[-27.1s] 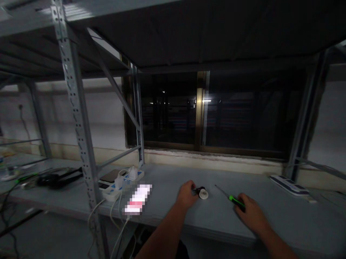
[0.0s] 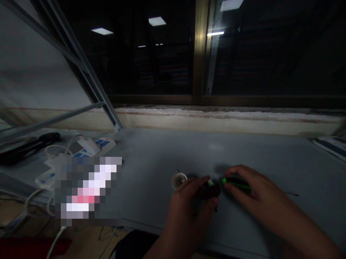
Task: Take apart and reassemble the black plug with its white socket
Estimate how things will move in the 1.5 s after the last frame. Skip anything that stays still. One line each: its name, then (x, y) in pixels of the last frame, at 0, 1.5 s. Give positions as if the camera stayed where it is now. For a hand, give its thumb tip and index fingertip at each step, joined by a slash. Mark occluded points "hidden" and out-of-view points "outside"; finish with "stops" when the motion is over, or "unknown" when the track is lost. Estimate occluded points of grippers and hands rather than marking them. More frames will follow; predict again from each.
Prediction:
green and black screwdriver: (246, 187) (284, 192)
black plug: (209, 190) (219, 198)
left hand: (213, 201)/(213, 180) (222, 214)/(220, 193)
right hand: (226, 184)/(225, 179) (224, 209)/(218, 190)

